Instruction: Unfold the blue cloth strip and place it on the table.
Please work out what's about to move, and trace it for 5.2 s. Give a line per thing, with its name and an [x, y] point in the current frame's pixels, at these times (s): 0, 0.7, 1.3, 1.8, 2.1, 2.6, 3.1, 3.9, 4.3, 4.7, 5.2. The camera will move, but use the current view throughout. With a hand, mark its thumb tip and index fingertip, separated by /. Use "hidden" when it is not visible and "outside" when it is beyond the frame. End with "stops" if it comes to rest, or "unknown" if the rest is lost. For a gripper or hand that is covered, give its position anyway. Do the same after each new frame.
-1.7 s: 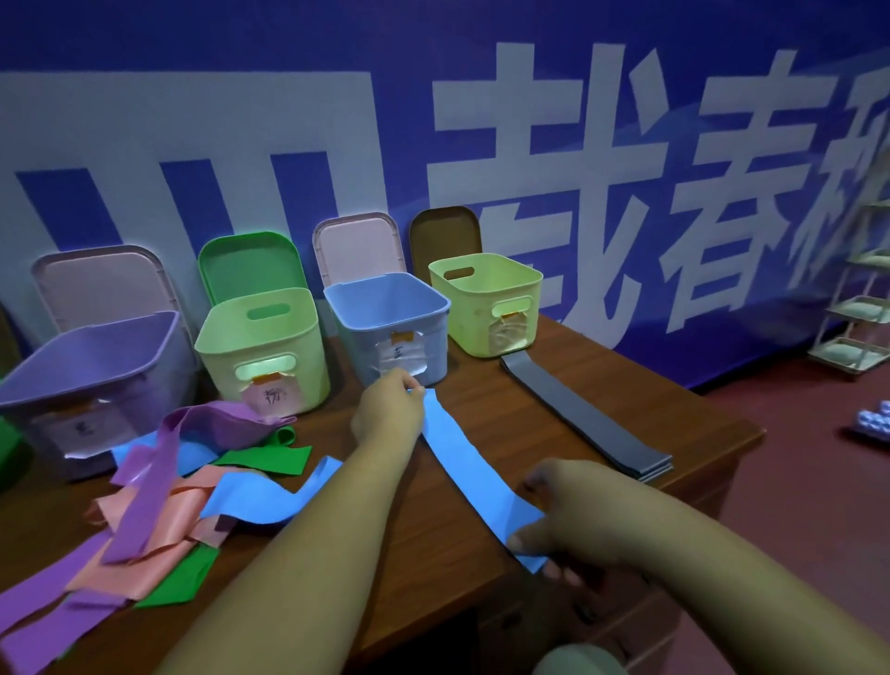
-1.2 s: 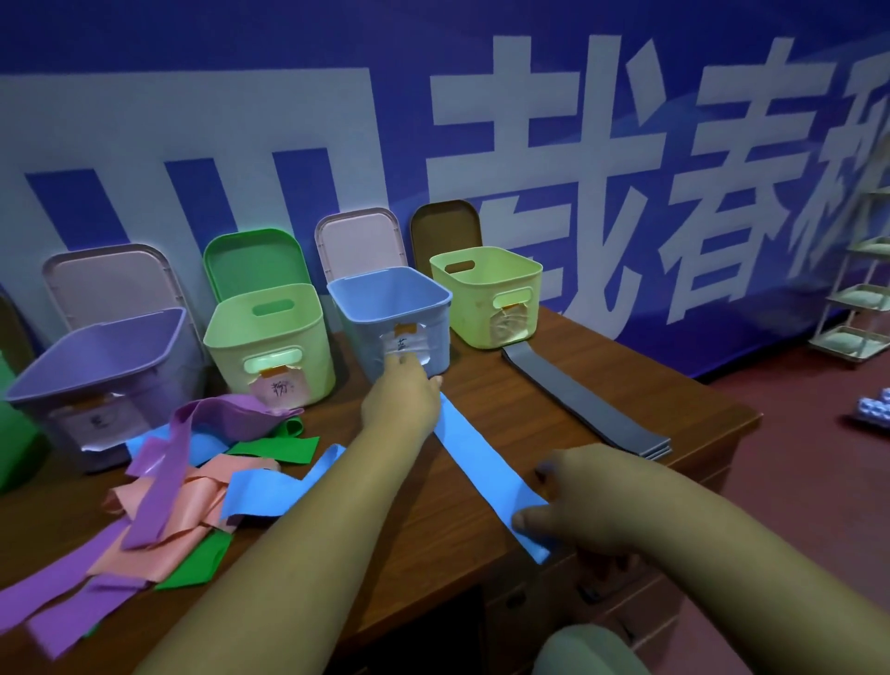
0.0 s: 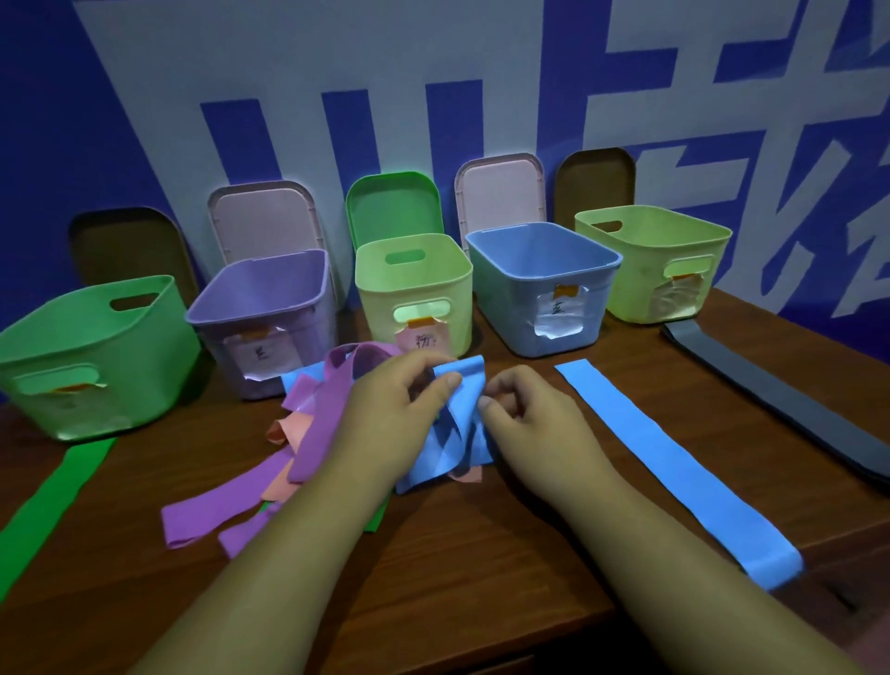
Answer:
blue cloth strip: [452, 425] [441, 450] [451, 446] [451, 469] [453, 457] [470, 390] [506, 429] [499, 429] [469, 373] [497, 301] [477, 277]
left hand: [451, 377]/[455, 361] [456, 387]/[463, 365] [455, 396]/[466, 369] [460, 399]/[476, 372] [443, 394]/[453, 337] [350, 355]/[360, 324] [455, 446]/[488, 428] [457, 445]/[479, 449] [448, 227]/[469, 224] [464, 77]/[491, 75] [433, 62]/[461, 51]
right hand: [483, 400]/[487, 399] [458, 418]/[469, 425] [473, 422]/[470, 426] [479, 429]/[476, 436] [497, 414]/[493, 425] [577, 387]/[563, 382] [563, 380]/[549, 381] [555, 378]/[540, 378] [536, 346]/[497, 383] [519, 373]/[489, 390] [499, 386]/[492, 413]

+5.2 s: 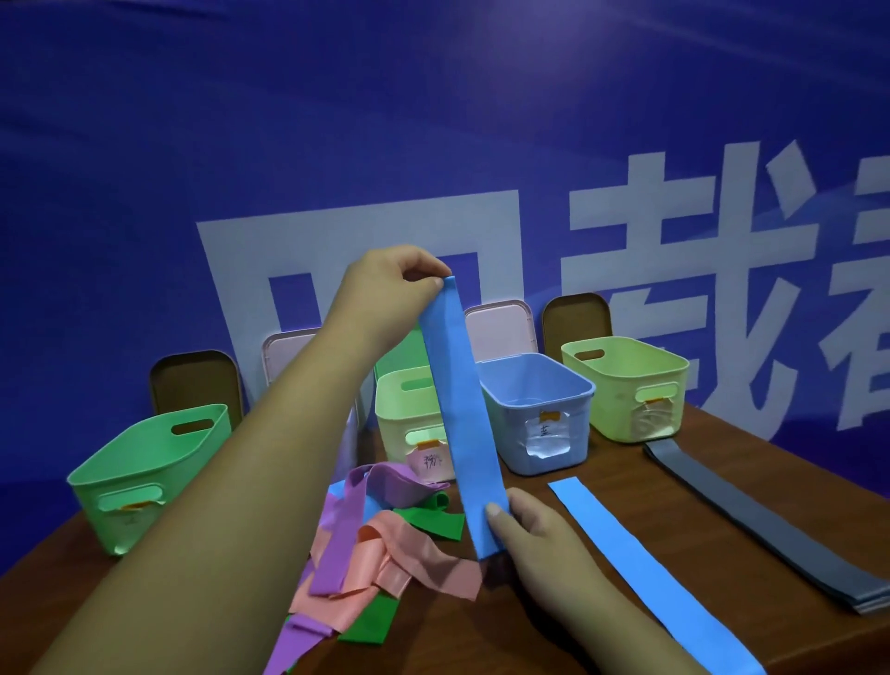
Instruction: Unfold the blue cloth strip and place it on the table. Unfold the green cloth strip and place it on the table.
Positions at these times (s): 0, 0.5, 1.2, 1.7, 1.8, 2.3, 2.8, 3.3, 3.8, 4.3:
blue cloth strip: [463, 415] [551, 472] [648, 568] [644, 577] [644, 577] [646, 579] [609, 556] stops
purple cloth strip: [355, 504] [355, 504] [355, 504] [355, 504] [355, 504] [355, 504] [355, 504] [355, 504] [358, 522] [385, 513]
left hand: [430, 278]/[447, 272] [477, 361]/[477, 356] [569, 462]/[564, 465] [564, 469]/[560, 468] [563, 469]/[561, 468] [567, 471]/[560, 468] [488, 495]/[490, 506] [313, 498]/[321, 473] [344, 505]/[359, 478] [351, 498]/[362, 471]
right hand: [487, 501]/[482, 526] [608, 534]/[617, 561] [704, 623]/[707, 594] [703, 629]/[697, 592] [703, 630]/[697, 592] [702, 641]/[708, 594] [564, 579]/[597, 600] [396, 493]/[407, 505] [380, 517]/[386, 504] [405, 504]/[411, 510]

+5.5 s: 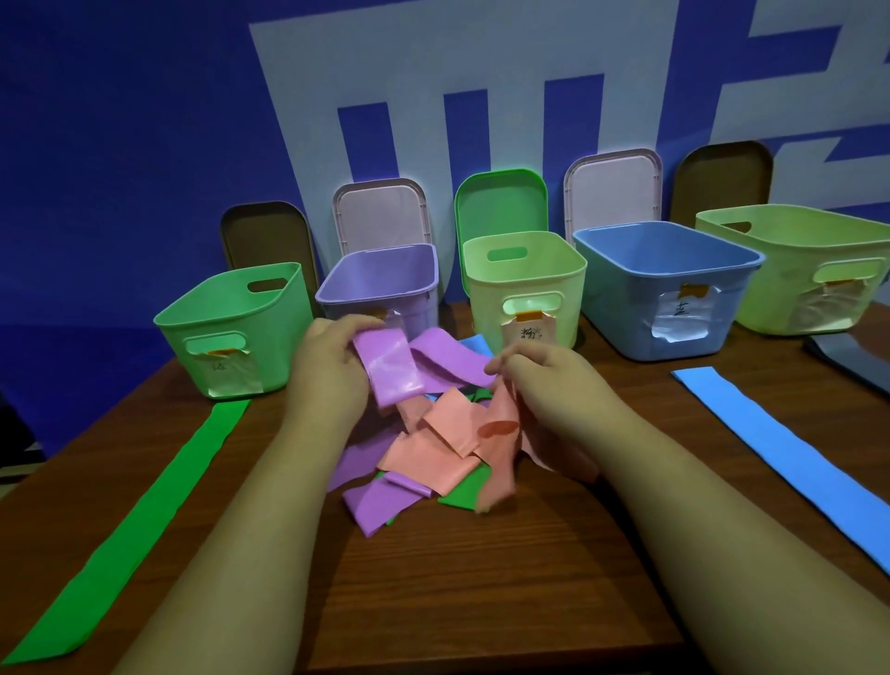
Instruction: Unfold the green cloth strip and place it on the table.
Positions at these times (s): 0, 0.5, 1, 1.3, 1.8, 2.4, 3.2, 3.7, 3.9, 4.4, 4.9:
green cloth strip: [481, 394] [481, 394] [481, 394] [481, 394] [453, 422] [500, 376] [509, 390] [484, 389] [488, 414] [479, 414] [476, 395]
purple cloth strip: [417, 362] [436, 362] [440, 344] [446, 361] [448, 359] [481, 345] [469, 415] stops
bunch of pink and purple cloth strips: [438, 448] [477, 448] [440, 417] [393, 408] [407, 432] [422, 428] [423, 460] stops
left hand: [350, 356]/[376, 326] [505, 434]/[505, 380] [437, 390]/[437, 369] [384, 375]/[381, 328] [391, 373]/[411, 363] [410, 379]/[441, 352] [469, 362]/[450, 287] [453, 354]/[460, 343] [450, 355]/[457, 343] [459, 359]/[468, 349] [447, 362]/[457, 345]
right hand: [507, 365]/[484, 370] [535, 383]/[524, 372] [517, 380]/[496, 370] [468, 405]/[456, 369] [449, 442]/[470, 403] [507, 314]/[506, 327] [504, 319]/[502, 355] [487, 332]/[500, 382] [468, 364]/[475, 376] [467, 379]/[474, 386] [480, 380]/[486, 383]

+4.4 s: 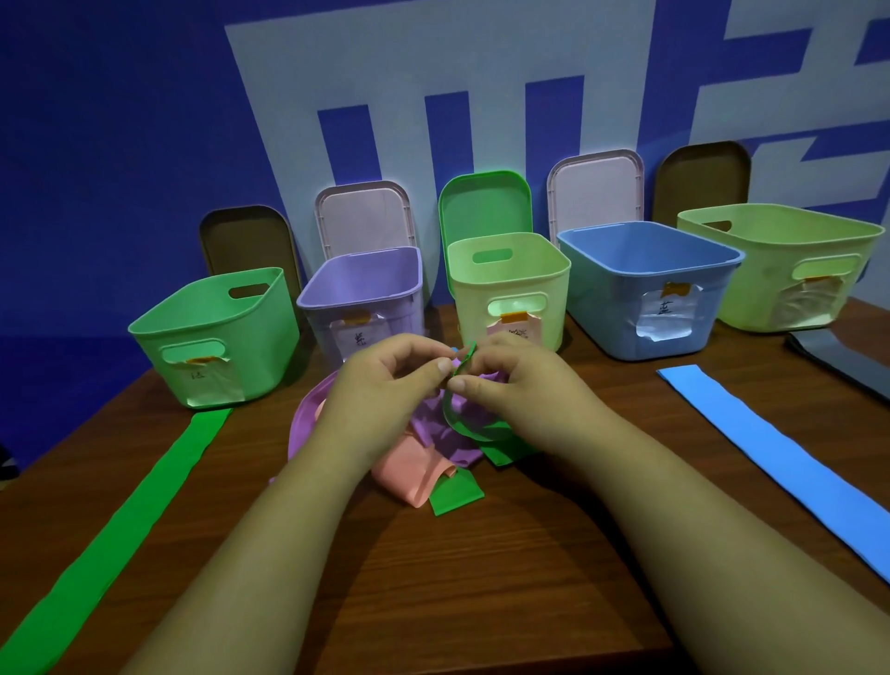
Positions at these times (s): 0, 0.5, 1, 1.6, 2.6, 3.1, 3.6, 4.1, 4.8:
green cloth strip: [466, 418] [463, 400] [460, 408] [450, 349] [496, 438] [512, 424] [497, 328] [524, 194] [426, 206]
left hand: [442, 362]/[451, 352] [431, 366]/[440, 348] [439, 359]/[433, 336] [380, 350]/[392, 297] [477, 395]/[468, 372] [511, 410]/[503, 390] [480, 236]/[476, 225] [476, 30]/[466, 19] [330, 78]/[331, 74]
right hand: [451, 383]/[458, 390] [465, 383]/[470, 387] [457, 372]/[484, 391] [506, 370]/[494, 357] [518, 333]/[499, 313] [521, 336]/[500, 308] [485, 334]/[480, 322] [530, 293]/[474, 323] [479, 360]/[464, 362]

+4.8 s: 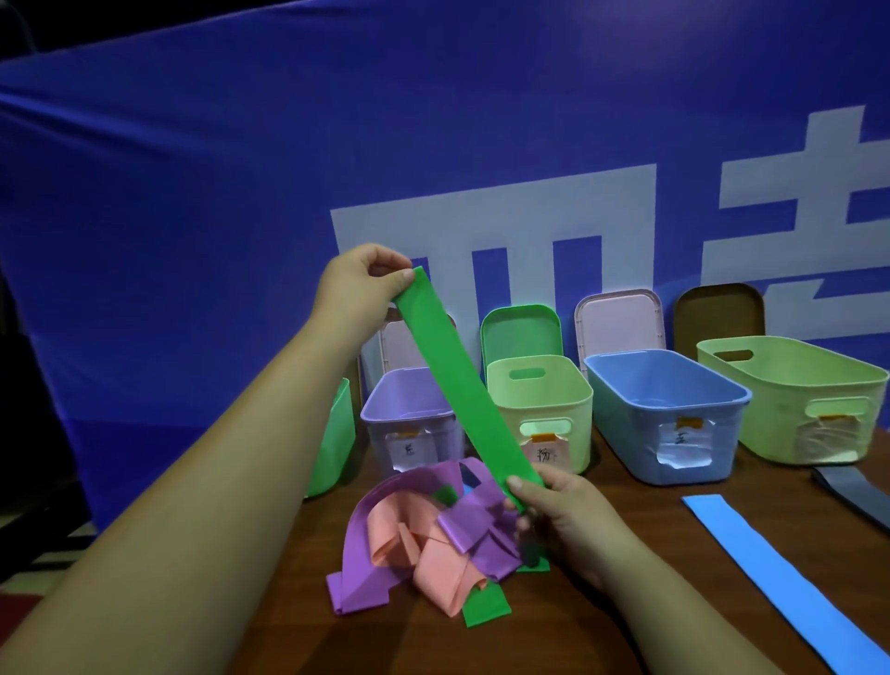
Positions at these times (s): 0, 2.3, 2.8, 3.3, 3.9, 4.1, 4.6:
green cloth strip: [466, 385] [240, 594] [242, 596] [205, 612] [201, 607] [196, 604] [202, 611]
right hand: [507, 482]/[496, 481] [267, 497]/[286, 485] [272, 495]/[286, 485] [275, 498]/[286, 491] [267, 482]/[281, 480] [269, 477]/[281, 477] [276, 488]/[286, 487]

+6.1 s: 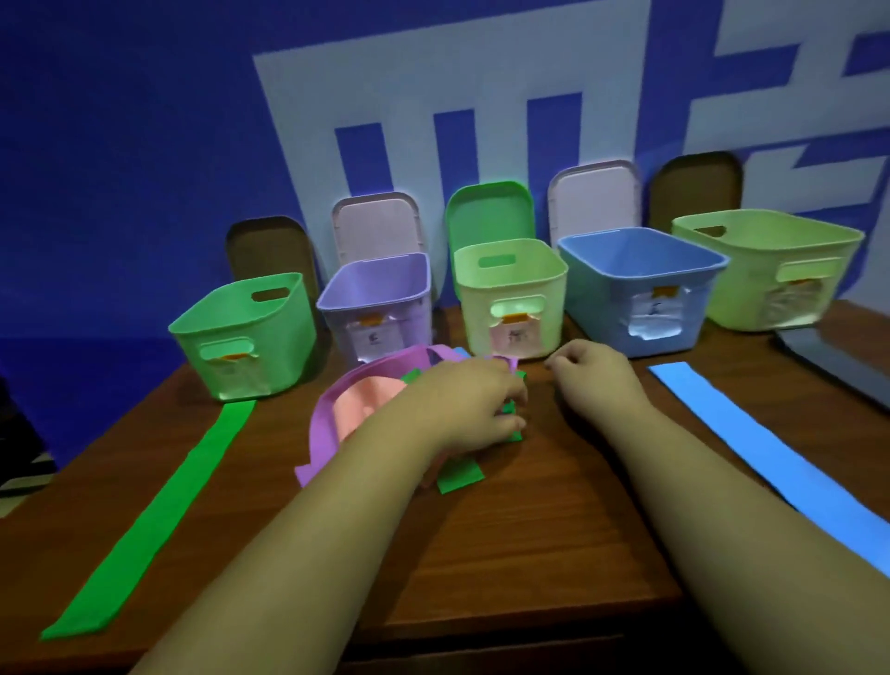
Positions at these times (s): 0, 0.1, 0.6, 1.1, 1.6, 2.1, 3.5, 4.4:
green cloth strip: [515, 418] [511, 409] [495, 370] [450, 308] [499, 415] [500, 411] [516, 416] [516, 374]
left hand: [526, 419]/[524, 399] [529, 436]/[522, 407] [481, 343]/[488, 343] [383, 265]/[403, 255] [460, 327]/[469, 330] [461, 325]/[477, 334] [499, 366]/[488, 355] [474, 337]/[484, 333]
right hand: [555, 358]/[549, 369] [547, 361]/[541, 371] [548, 354]/[541, 364] [542, 356]/[535, 369] [499, 349]/[507, 369] [498, 362]/[510, 378] [509, 353]/[503, 360] [587, 327]/[566, 339]

